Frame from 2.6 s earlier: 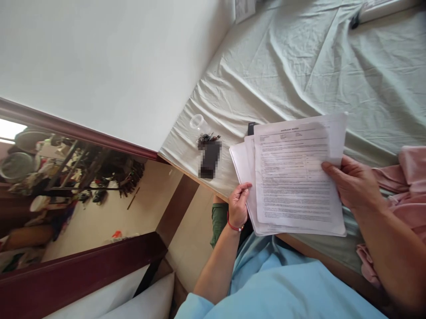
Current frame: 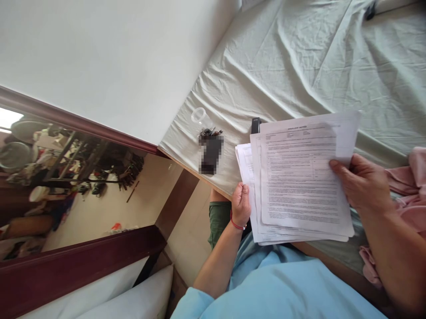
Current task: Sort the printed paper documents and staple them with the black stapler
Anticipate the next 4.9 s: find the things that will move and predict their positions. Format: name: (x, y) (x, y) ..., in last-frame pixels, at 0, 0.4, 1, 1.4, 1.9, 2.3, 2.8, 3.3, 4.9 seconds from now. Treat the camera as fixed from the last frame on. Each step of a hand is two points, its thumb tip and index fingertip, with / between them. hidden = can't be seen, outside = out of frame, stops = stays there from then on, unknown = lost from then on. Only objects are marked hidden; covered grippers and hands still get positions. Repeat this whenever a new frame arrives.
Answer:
stack of printed paper documents: (300, 180) (300, 179) (298, 183) (299, 184) (297, 186) (296, 187) (297, 185) (299, 179) (294, 190)

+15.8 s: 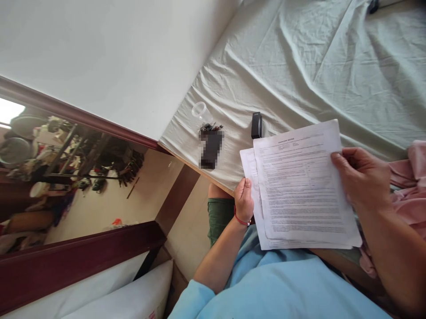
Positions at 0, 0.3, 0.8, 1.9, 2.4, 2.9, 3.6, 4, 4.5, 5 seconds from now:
stack of printed paper documents: (300, 188) (297, 191) (294, 191) (292, 194) (295, 194) (298, 197) (302, 197) (299, 194) (299, 188) (301, 189)
left hand: (249, 178)/(251, 191) (249, 178)/(251, 191) (250, 178)/(251, 192) (249, 181)/(255, 187) (250, 183)/(257, 183) (246, 161)/(250, 165) (250, 159)/(254, 165) (254, 153)/(254, 161) (255, 149)/(250, 152) (251, 125)/(247, 133)

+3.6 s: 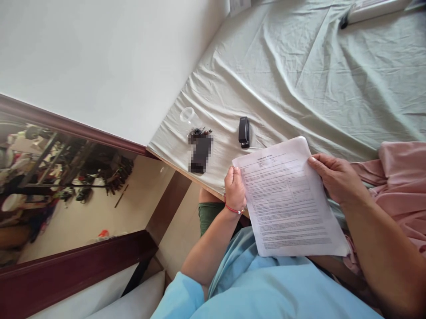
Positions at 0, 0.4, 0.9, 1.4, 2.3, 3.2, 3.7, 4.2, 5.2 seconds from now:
stack of printed paper documents: (287, 198) (284, 196) (285, 190) (287, 191) (287, 200) (292, 196) (294, 196) (292, 191) (288, 181)
black stapler: (244, 132) (244, 132) (244, 132) (244, 132) (245, 140) (247, 143) (248, 147) (249, 146) (244, 133)
left hand: (238, 164)/(242, 169) (241, 157)/(242, 165) (243, 153)/(239, 156) (238, 130)/(235, 138) (248, 139)/(238, 133) (242, 132)/(238, 132) (244, 132)/(246, 124) (245, 133)/(245, 126) (246, 182)/(247, 190)
right hand: (304, 159)/(306, 166) (300, 161)/(298, 169) (304, 161)/(302, 167) (303, 161)/(303, 170) (301, 164)/(301, 175) (307, 163)/(305, 170) (309, 163)/(307, 171) unknown

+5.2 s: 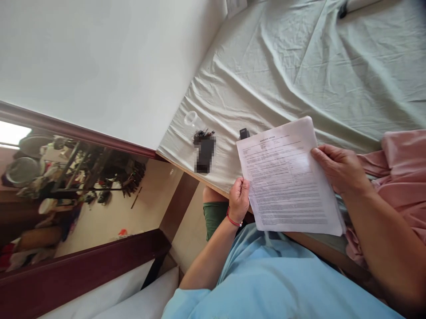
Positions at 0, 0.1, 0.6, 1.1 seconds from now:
stack of printed paper documents: (288, 176) (286, 175) (283, 172) (278, 175)
right hand: (310, 148)/(310, 159) (312, 147)/(310, 158) (310, 148)/(309, 156) (301, 157)/(309, 157)

